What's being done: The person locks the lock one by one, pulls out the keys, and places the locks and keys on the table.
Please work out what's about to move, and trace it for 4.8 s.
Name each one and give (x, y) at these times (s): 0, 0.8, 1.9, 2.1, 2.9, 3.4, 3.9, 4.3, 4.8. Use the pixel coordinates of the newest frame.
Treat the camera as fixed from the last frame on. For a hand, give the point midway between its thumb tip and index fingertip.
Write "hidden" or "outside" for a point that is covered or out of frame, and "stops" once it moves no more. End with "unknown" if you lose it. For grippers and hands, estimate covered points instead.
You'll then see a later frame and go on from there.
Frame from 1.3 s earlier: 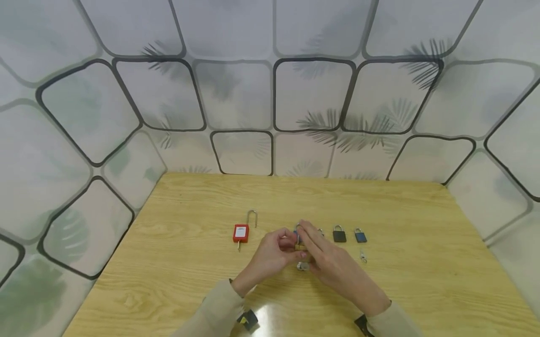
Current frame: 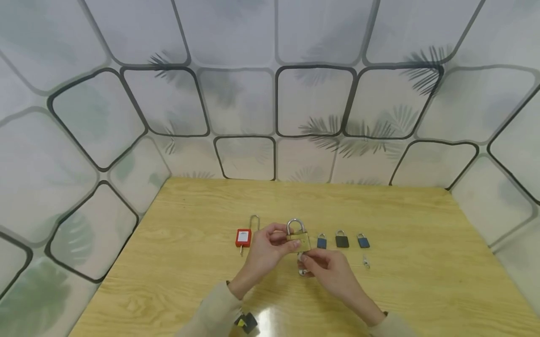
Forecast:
brass padlock: (299, 239) (299, 239) (268, 219) (267, 219) (265, 220) (268, 222) (268, 223) (271, 225) (279, 234)
silver key with ring for brass padlock: (301, 263) (300, 261) (289, 266) (286, 268) (277, 271) stops
left hand: (296, 237) (296, 236) (266, 219) (263, 219) (263, 221) (265, 223) (265, 224) (269, 227) (277, 234)
right hand: (300, 258) (298, 259) (291, 268) (286, 272) (278, 275) (277, 277) (275, 279) (292, 265) (327, 250)

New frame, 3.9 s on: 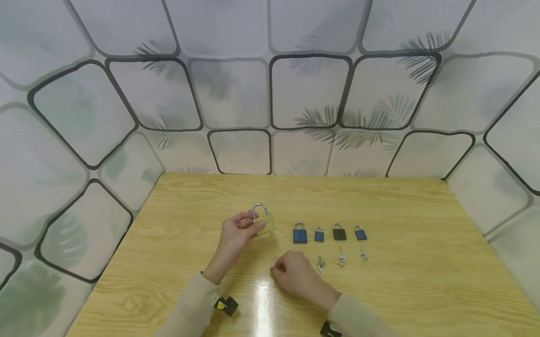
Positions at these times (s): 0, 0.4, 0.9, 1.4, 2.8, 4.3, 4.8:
brass padlock: (264, 220) (268, 222) (276, 230) (277, 231) (274, 225) stops
red padlock with long shackle: (238, 232) (238, 232) (238, 232) (238, 232) (241, 232) (260, 228) (278, 236)
silver key for red padlock: hidden hidden hidden hidden (240, 247) (260, 246) (276, 253)
left hand: (261, 219) (265, 222) (274, 229) (274, 232) (240, 233) (258, 226) (274, 234)
right hand: (273, 275) (289, 260) (324, 244) (329, 245) (334, 247) (336, 249) (332, 241)

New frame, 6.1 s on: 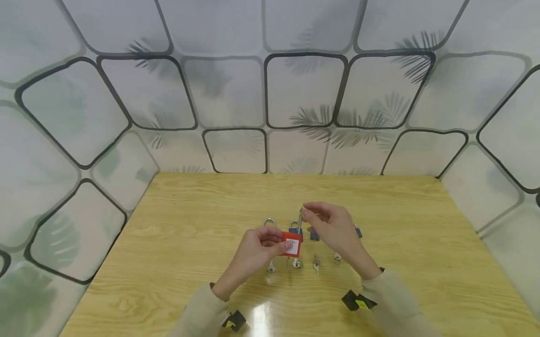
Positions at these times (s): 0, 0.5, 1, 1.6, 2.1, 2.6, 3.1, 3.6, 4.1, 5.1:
red padlock with long shackle: (292, 244) (294, 245) (293, 244) (293, 243) (292, 241) (289, 236) (284, 229) stops
silver key for red padlock: (288, 262) (292, 263) (291, 262) (291, 261) (291, 258) (289, 253) (286, 247) (285, 248) stops
left hand: (289, 242) (292, 242) (290, 241) (290, 240) (289, 239) (287, 234) (280, 226) stops
right hand: (302, 208) (297, 208) (295, 209) (295, 212) (293, 214) (298, 211) (294, 242) (286, 246) (285, 249) (283, 256)

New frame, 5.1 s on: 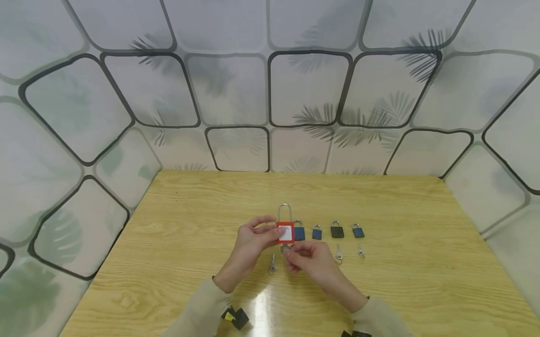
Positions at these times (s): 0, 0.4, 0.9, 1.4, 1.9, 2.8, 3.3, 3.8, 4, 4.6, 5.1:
red padlock with long shackle: (285, 232) (285, 234) (284, 235) (283, 234) (282, 232) (237, 216) (222, 223) (215, 228) (216, 228) (218, 228) (222, 230)
silver key for red padlock: (286, 250) (285, 251) (284, 251) (282, 251) (280, 250) (270, 255) (261, 263) (246, 267) (242, 268) stops
left hand: (280, 225) (280, 226) (279, 227) (278, 226) (276, 225) (231, 212) (218, 218) (211, 223) (211, 223) (213, 223) (217, 224)
right hand: (285, 255) (285, 258) (284, 258) (281, 258) (280, 256) (272, 261) (264, 262) (248, 267) (246, 268) (242, 270) (248, 267)

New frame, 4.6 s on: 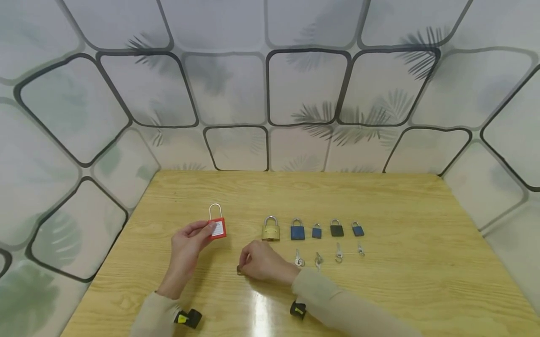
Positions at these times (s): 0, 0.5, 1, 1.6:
red padlock with long shackle: (218, 228) (221, 230) (237, 227) (240, 231)
left hand: (213, 223) (216, 224) (233, 220) (238, 224)
right hand: (242, 270) (248, 267) (274, 251) (299, 246)

